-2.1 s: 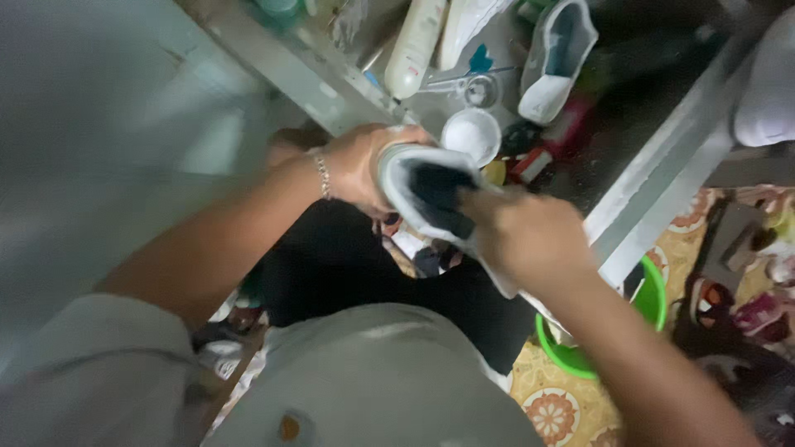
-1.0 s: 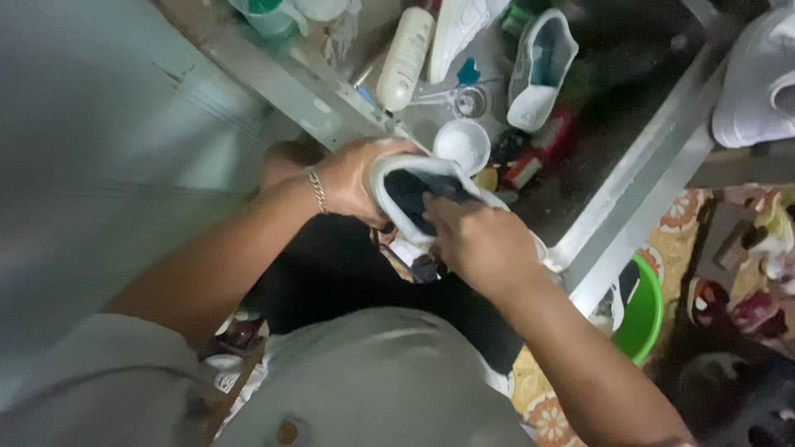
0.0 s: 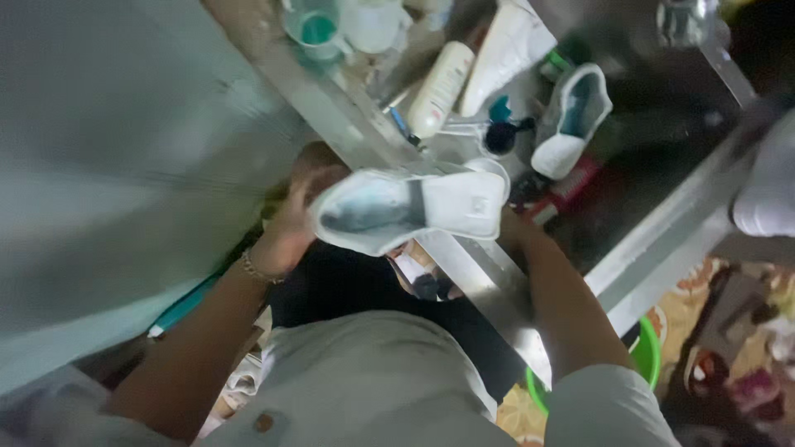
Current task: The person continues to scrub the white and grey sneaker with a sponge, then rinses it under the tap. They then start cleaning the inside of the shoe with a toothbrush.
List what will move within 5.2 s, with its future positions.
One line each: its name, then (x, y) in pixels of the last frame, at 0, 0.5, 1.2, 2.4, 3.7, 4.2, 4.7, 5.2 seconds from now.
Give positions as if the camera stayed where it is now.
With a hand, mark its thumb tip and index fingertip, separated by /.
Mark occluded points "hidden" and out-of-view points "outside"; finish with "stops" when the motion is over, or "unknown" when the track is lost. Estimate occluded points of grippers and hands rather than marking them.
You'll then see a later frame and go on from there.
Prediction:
white and grey sneaker: (407, 209) (416, 213) (426, 210) (408, 223) (548, 78) (514, 126) (540, 173) (531, 181)
white long-handled brush: hidden hidden (561, 113) outside (529, 244) (522, 247) (509, 238) (502, 242)
left hand: (355, 199)/(338, 167) (348, 195)/(377, 226) (366, 213)/(389, 221) (360, 205)/(404, 214) (491, 126)/(503, 68) (466, 139)/(476, 128) (497, 167)/(482, 182) (502, 168)/(499, 174)
right hand: (487, 213)/(501, 192) (510, 222)/(516, 205) (579, 140)/(574, 135) outside (543, 267)/(534, 255) (527, 267)/(531, 252) (510, 241)/(518, 238) (506, 246)/(513, 231)

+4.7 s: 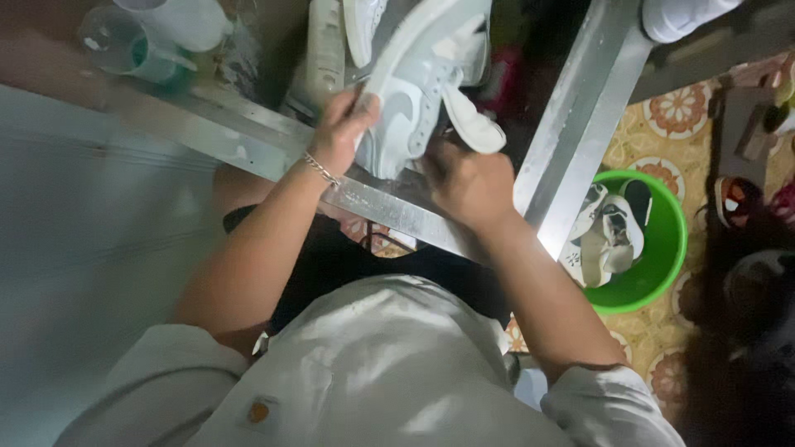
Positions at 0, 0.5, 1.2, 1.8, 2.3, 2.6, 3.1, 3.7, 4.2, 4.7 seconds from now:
white and grey sneaker: (422, 84) (417, 96) (418, 97) (428, 106) (431, 107) (432, 103) (432, 103) (432, 100) (426, 94) (438, 97)
white long-handled brush: (429, 161) (427, 168) hidden hidden hidden hidden hidden (463, 192) (462, 179) (463, 164)
left hand: (378, 99)/(376, 120) (377, 98)/(389, 105) (375, 112)/(372, 122) (381, 127)/(398, 83) (381, 129)/(398, 86) (385, 126)/(398, 84) (384, 126)/(390, 116) (388, 126)/(398, 98) (386, 115)/(397, 82) (391, 122)/(399, 113)
right hand: (431, 164)/(439, 158) (433, 170)/(433, 153) (405, 165)/(405, 154) (428, 184)/(433, 175) (429, 182)/(430, 178) (428, 181)/(431, 176) (406, 179)/(420, 135) (448, 168)/(450, 159) (460, 157)/(457, 163) (434, 174)/(432, 178)

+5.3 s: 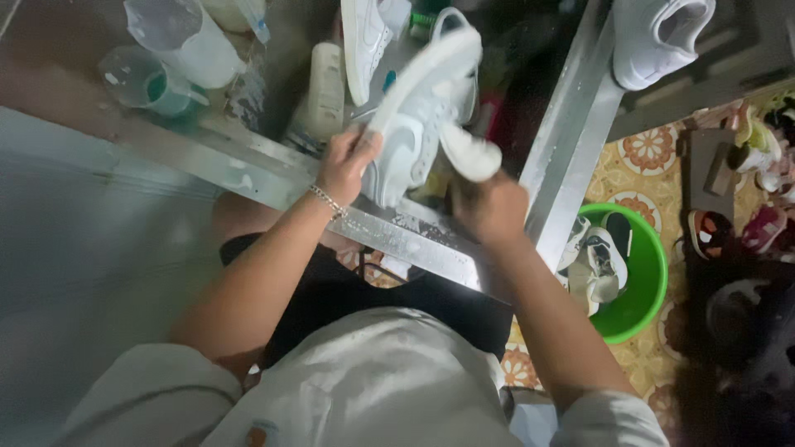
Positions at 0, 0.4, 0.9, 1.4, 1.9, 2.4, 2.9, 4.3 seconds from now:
white and grey sneaker: (422, 118) (405, 106) (419, 112) (405, 110) (409, 105) (408, 108) (411, 113) (419, 138)
white long-handled brush: (459, 179) (459, 169) (401, 201) (435, 137) (432, 132) (428, 125) (425, 119) hidden
left hand: (378, 136)/(374, 157) (359, 117)/(372, 137) (372, 121)/(376, 141) (363, 110)/(375, 120) (367, 108)/(369, 131) (365, 110)/(377, 111) (363, 106)/(389, 117) (383, 178)/(388, 140)
right hand: (458, 181)/(465, 178) (457, 160)/(467, 153) (398, 196)/(400, 186) (431, 140)/(428, 127) (389, 190)/(398, 169) (401, 157)/(411, 145) (433, 126)/(434, 117) (431, 213)/(430, 213)

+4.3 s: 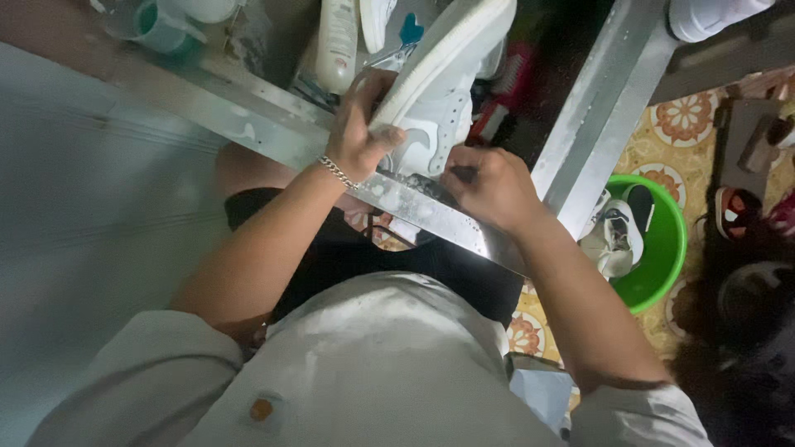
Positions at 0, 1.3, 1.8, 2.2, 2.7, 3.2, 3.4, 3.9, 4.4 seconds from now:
white and grey sneaker: (441, 89) (433, 94) (438, 89) (444, 92) (442, 94) (402, 76) (411, 95) (412, 123) (413, 129)
white long-handled brush: hidden hidden hidden hidden hidden (500, 151) (486, 160) (500, 143) (483, 154)
left hand: (398, 134)/(405, 91) (394, 138)/(401, 88) (402, 136)/(405, 87) (406, 134)/(404, 83) (406, 133)/(406, 84) (363, 102)/(374, 81) (358, 112)/(398, 102) (404, 151)/(335, 64) (436, 186)/(430, 145)
right hand: (448, 176)/(446, 177) (438, 168)/(430, 127) (450, 167)/(437, 143) (455, 164)/(445, 155) (428, 166)/(426, 136) (501, 166)/(498, 160) (462, 197)/(469, 167) (472, 208)/(499, 139) (449, 204)/(479, 150)

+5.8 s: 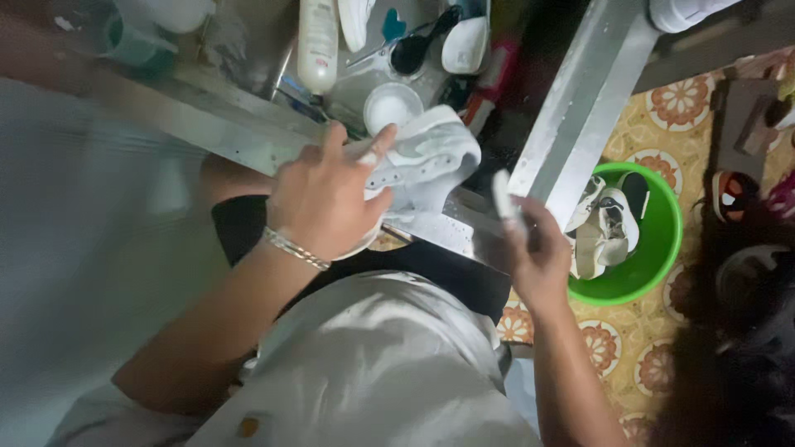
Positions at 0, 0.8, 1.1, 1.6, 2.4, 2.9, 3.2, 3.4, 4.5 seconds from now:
white and grey sneaker: (407, 171) (431, 162) (430, 160) (415, 148) (401, 192) (411, 191) (418, 192) (424, 196) (417, 204)
white long-handled brush: (507, 205) (426, 206) (440, 191) (465, 164) (454, 138) (500, 155) (484, 71) (417, 87) (427, 105)
left hand: (386, 192)/(392, 134) (408, 207)/(409, 163) (403, 203)/(406, 147) (404, 147)/(386, 131) (374, 160)/(348, 146) (408, 60)/(435, 96) (437, 105)/(445, 96) (435, 109)/(442, 97) (441, 96)/(445, 106)
right hand: (509, 222)/(515, 198) (420, 222)/(426, 210) (430, 213)/(434, 200) (475, 197)/(476, 180) (418, 178)/(455, 138) (502, 166)/(535, 139) (525, 47)/(532, 26) (509, 0)/(463, 63) (470, 40)/(460, 74)

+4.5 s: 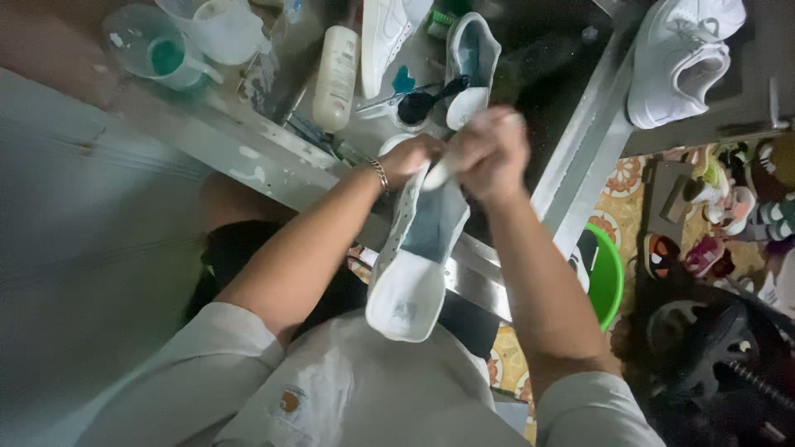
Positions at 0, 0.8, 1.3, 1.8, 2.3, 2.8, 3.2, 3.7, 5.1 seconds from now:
white and grey sneaker: (416, 248) (420, 236) (416, 238) (409, 239) (411, 245) (405, 241) (402, 244) (398, 242) (407, 212)
white long-handled brush: (450, 164) (443, 137) (443, 149) (444, 154) (465, 144) (456, 146) (439, 157) (454, 148) (521, 214)
left hand: (449, 153)/(449, 161) (433, 157)/(432, 166) (442, 162)/(437, 160) (433, 159)/(429, 163) (434, 154)/(435, 158) (431, 161)/(430, 159) (432, 151)/(432, 151) (428, 158)/(424, 161) (365, 242)/(357, 190)
right hand: (496, 116)/(483, 142) (442, 119)/(452, 141) (446, 125)/(459, 137) (488, 98)/(489, 139) (516, 84)/(516, 126) (489, 85)/(501, 122) (463, 110)/(465, 148) (496, 82)/(500, 116) (517, 247)/(517, 220)

